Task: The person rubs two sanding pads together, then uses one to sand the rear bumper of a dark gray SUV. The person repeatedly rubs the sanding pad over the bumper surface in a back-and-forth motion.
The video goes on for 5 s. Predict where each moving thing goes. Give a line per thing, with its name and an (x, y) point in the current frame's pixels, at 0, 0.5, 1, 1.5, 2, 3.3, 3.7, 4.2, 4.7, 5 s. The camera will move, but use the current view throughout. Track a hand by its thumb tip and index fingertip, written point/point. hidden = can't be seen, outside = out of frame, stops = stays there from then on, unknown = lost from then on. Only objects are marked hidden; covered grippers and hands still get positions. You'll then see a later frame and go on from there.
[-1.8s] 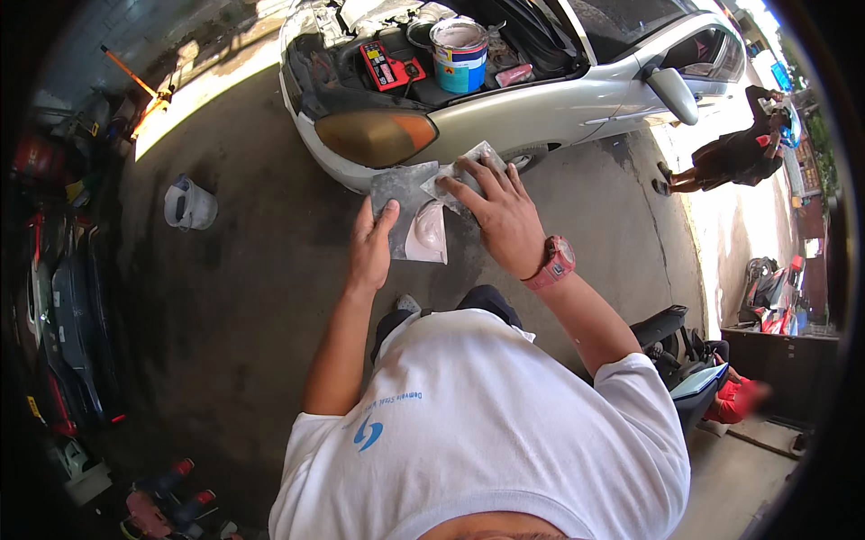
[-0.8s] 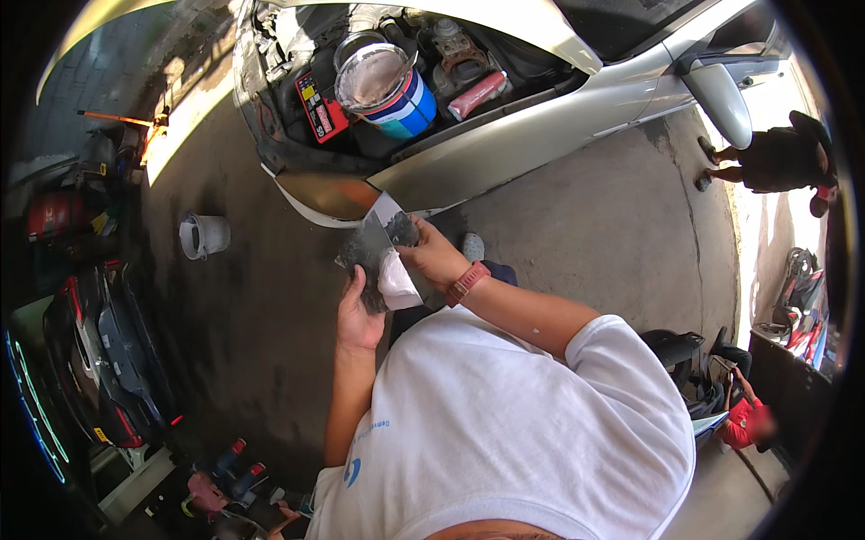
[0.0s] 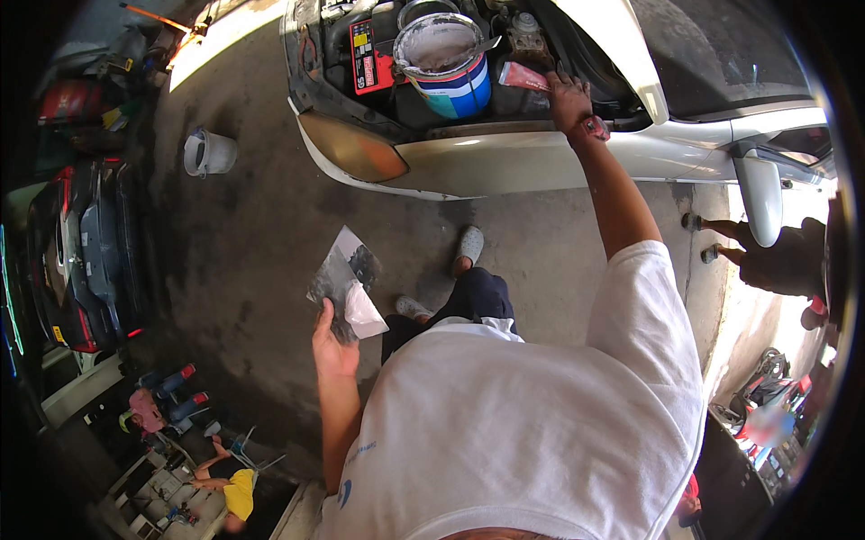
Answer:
metal spreader plate with pink putty: (347, 294) (328, 336) (316, 374) (311, 378) (308, 377) (324, 396) (319, 393) (319, 386) (323, 384) (328, 383)
gray metal spreader plate: (355, 259) (332, 304) (312, 353) (306, 360) (303, 358) (304, 372) (299, 366) (299, 358) stops
red hardener tube: (526, 78) (444, 281) (346, 393) (325, 409) (317, 429) (304, 431) (297, 428) (304, 447) (306, 424) (306, 421)
left hand: (322, 300)/(333, 288) (306, 339)/(316, 324) (301, 377)/(307, 365) (297, 383)/(303, 369) (293, 380)/(299, 366) (304, 392)/(314, 381) (301, 390)/(312, 380) (300, 384)/(311, 372) (304, 381)/(314, 368) (310, 380)/(319, 369)
right hand: (555, 90)/(549, 74) (454, 285)/(452, 272) (376, 369)/(369, 358) (350, 386)/(350, 376) (327, 396)/(327, 392) (321, 400)/(333, 393) (318, 400)/(328, 394) (320, 408)/(320, 400) (331, 395)/(333, 389) (330, 393)/(331, 384)

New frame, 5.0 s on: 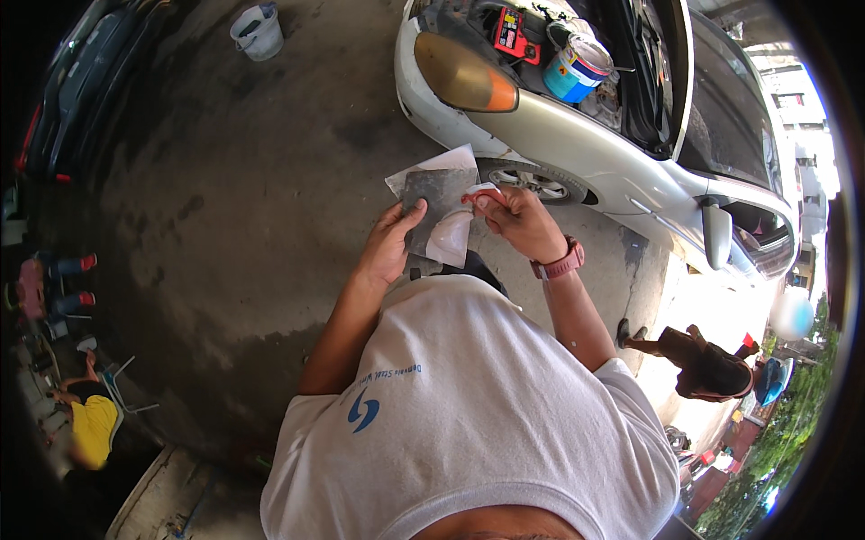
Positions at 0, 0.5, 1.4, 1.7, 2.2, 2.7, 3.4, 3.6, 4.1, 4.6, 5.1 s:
metal spreader plate with pink putty: (438, 215) (435, 215) (448, 148) (455, 144) (459, 115) (294, 116) (161, 154) (136, 141) (115, 100) (79, 115) (61, 146)
gray metal spreader plate: (439, 166) (439, 166) (454, 118) (456, 109) (454, 77) (319, 38) (177, 102) (151, 104) (125, 51) (87, 95) (62, 115)
red hardener tube: (485, 198) (485, 198) (622, 109) (603, 120) (611, 96) (611, 96) hidden hidden hidden hidden hidden
left hand: (418, 202)/(431, 196) (415, 201)/(428, 197) (435, 135)/(432, 138) (436, 138)/(439, 137) (434, 112)/(445, 105) (269, 122)/(275, 115) (145, 165)/(151, 157) (124, 151)/(131, 148) (96, 112)/(107, 106) (72, 122)/(77, 124) (54, 155)/(57, 154)
right hand: (481, 201)/(467, 203) (477, 203)/(463, 207) (626, 96)/(625, 106) (603, 103)/(608, 109) (491, 80)/(460, 94) (350, 46)/(297, 48) (193, 99)/(159, 106) (159, 103)/(142, 102) (122, 47)/(119, 54) (97, 85)/(80, 108) (69, 110)/(59, 124)

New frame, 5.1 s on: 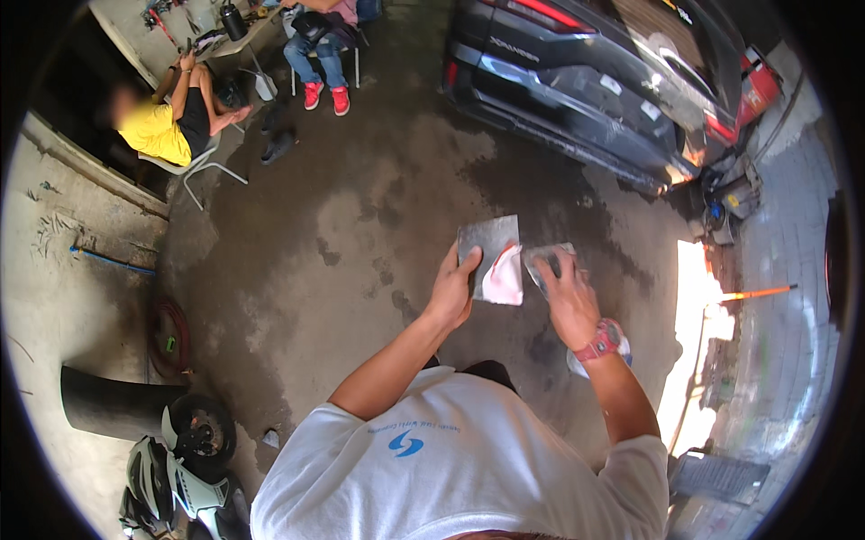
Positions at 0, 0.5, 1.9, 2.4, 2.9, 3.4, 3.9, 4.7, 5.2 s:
metal spreader plate with pink putty: (491, 259) (513, 171) (497, 95) (482, 90) (488, 94) (482, 103) (479, 90) (482, 88) (488, 93)
gray metal spreader plate: (550, 267) (549, 172) (521, 142) (511, 106) (525, 98) (533, 108) (481, 95) (527, 115) (525, 94)
left hand: (477, 245)/(479, 229) (498, 160)/(479, 154) (492, 79)/(507, 90) (473, 70)/(473, 77) (476, 76)/(483, 81) (479, 81)/(486, 88) (472, 76)/(479, 81) (474, 69)/(485, 78) (481, 70)/(490, 76)
right hand: (553, 294)/(535, 258) (557, 203)/(525, 176) (532, 133)/(545, 131) (494, 125)/(481, 100) (522, 118)/(512, 92) (524, 127)/(521, 101) (485, 120)/(474, 86) (527, 113)/(536, 113) (512, 112)/(507, 87)

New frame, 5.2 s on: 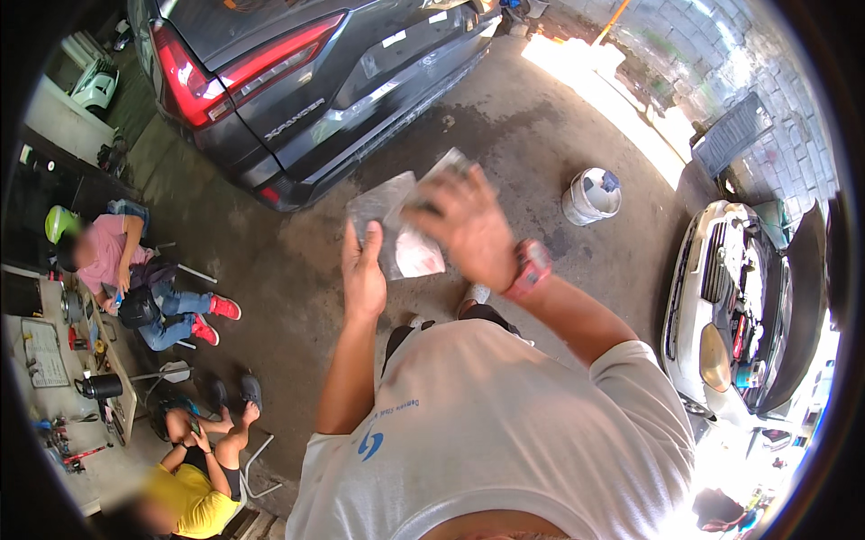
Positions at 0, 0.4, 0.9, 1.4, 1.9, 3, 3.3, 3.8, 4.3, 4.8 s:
metal spreader plate with pink putty: (395, 228) (373, 217) (389, 229) (387, 221) (404, 237) (446, 261) (427, 257) (530, 284) (568, 304) (550, 283)
gray metal spreader plate: (437, 194) (418, 256) (436, 214) (433, 239) (459, 215) (484, 233) (512, 292) (582, 289) (618, 274) (620, 317)
left hand: (364, 221)/(363, 204) (350, 222)/(347, 209) (366, 223)/(358, 209) (377, 227)/(370, 212) (381, 228)/(379, 211) (420, 255)/(404, 242) (404, 256)/(395, 241) (525, 286)/(489, 270) (562, 293)/(554, 276) (541, 281)/(533, 264)
right hand: (450, 227)/(416, 212) (452, 268)/(408, 255) (471, 237)/(425, 222) (460, 255)/(419, 251) (469, 231)/(432, 205) (508, 256)/(470, 236) (539, 309)/(499, 310) (603, 296)/(575, 293) (628, 291)/(613, 276) (628, 334)/(618, 333)

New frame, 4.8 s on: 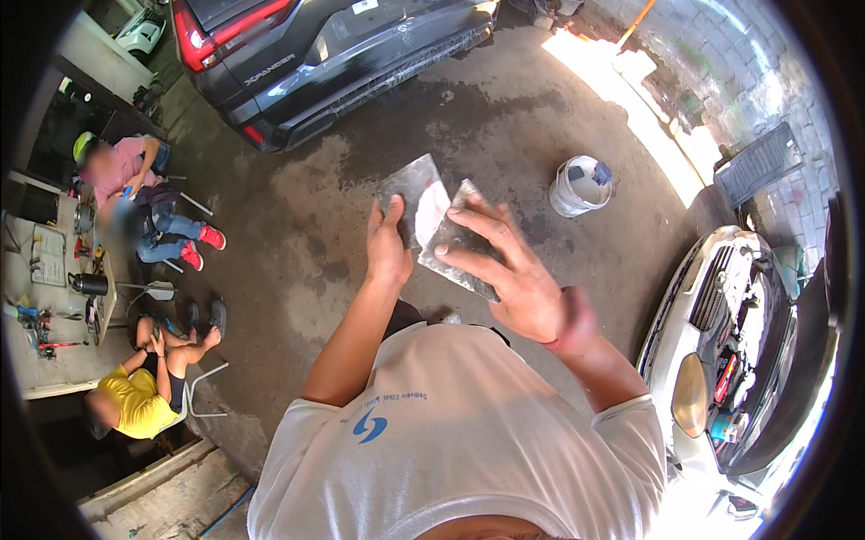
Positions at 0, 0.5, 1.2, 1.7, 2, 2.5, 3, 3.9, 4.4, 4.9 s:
metal spreader plate with pink putty: (414, 202) (414, 198) (449, 223) (415, 206) (439, 230) (434, 213) (442, 220) (460, 240) (440, 221) (432, 219)
gray metal spreader plate: (466, 240) (483, 224) (528, 211) (465, 259) (510, 205) (476, 238) (490, 214) (525, 219) (483, 265) (479, 259)
left hand: (395, 194)/(400, 182) (394, 191)/(396, 178) (429, 206)/(438, 194) (396, 198)/(397, 185) (419, 214)/(422, 200) (410, 203)/(412, 187) (427, 208)/(433, 199) (438, 225)/(446, 223) (418, 212)/(417, 196) (414, 211)/(419, 201)
right hand: (490, 273)/(452, 253) (492, 237)/(487, 199) (524, 237)/(524, 203) (492, 288)/(455, 275) (526, 233)/(496, 197) (492, 267)/(466, 234) (502, 248)/(465, 230) (528, 224)/(521, 207) (495, 283)/(485, 250) (488, 277)/(453, 261)

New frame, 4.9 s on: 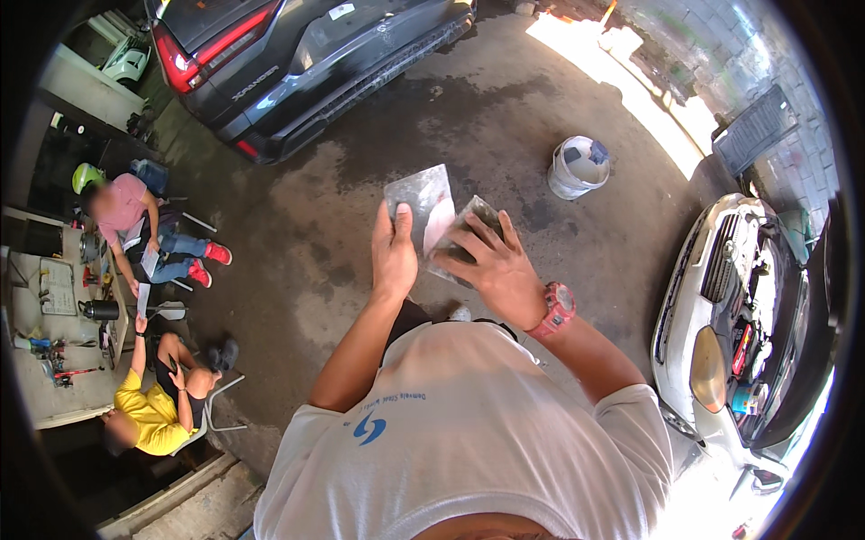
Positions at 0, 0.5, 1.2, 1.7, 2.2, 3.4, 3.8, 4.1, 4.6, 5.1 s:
metal spreader plate with pink putty: (420, 208) (435, 223) (449, 250) (418, 209) (431, 227) (466, 310) (515, 322) (582, 445) (622, 486) (662, 473)
gray metal spreader plate: (469, 243) (492, 212) (523, 221) (471, 232) (487, 218) (512, 346) (516, 421) (611, 492) (603, 524) (639, 520)
left hand: (400, 202)/(406, 192) (414, 208)/(425, 194) (423, 221)/(440, 211) (408, 204)/(413, 190) (410, 214)/(417, 200) (454, 289)/(465, 269) (510, 316)/(513, 296) (595, 436)/(603, 422) (633, 481)/(638, 471) (674, 468)/(674, 460)
right hand: (481, 260)/(443, 247) (506, 236)/(485, 198) (517, 226)/(510, 198) (477, 258)/(441, 241) (503, 245)/(476, 209) (476, 360)/(478, 326) (488, 439)/(492, 424) (584, 498)/(609, 488) (586, 532)/(611, 519) (621, 523)/(642, 508)

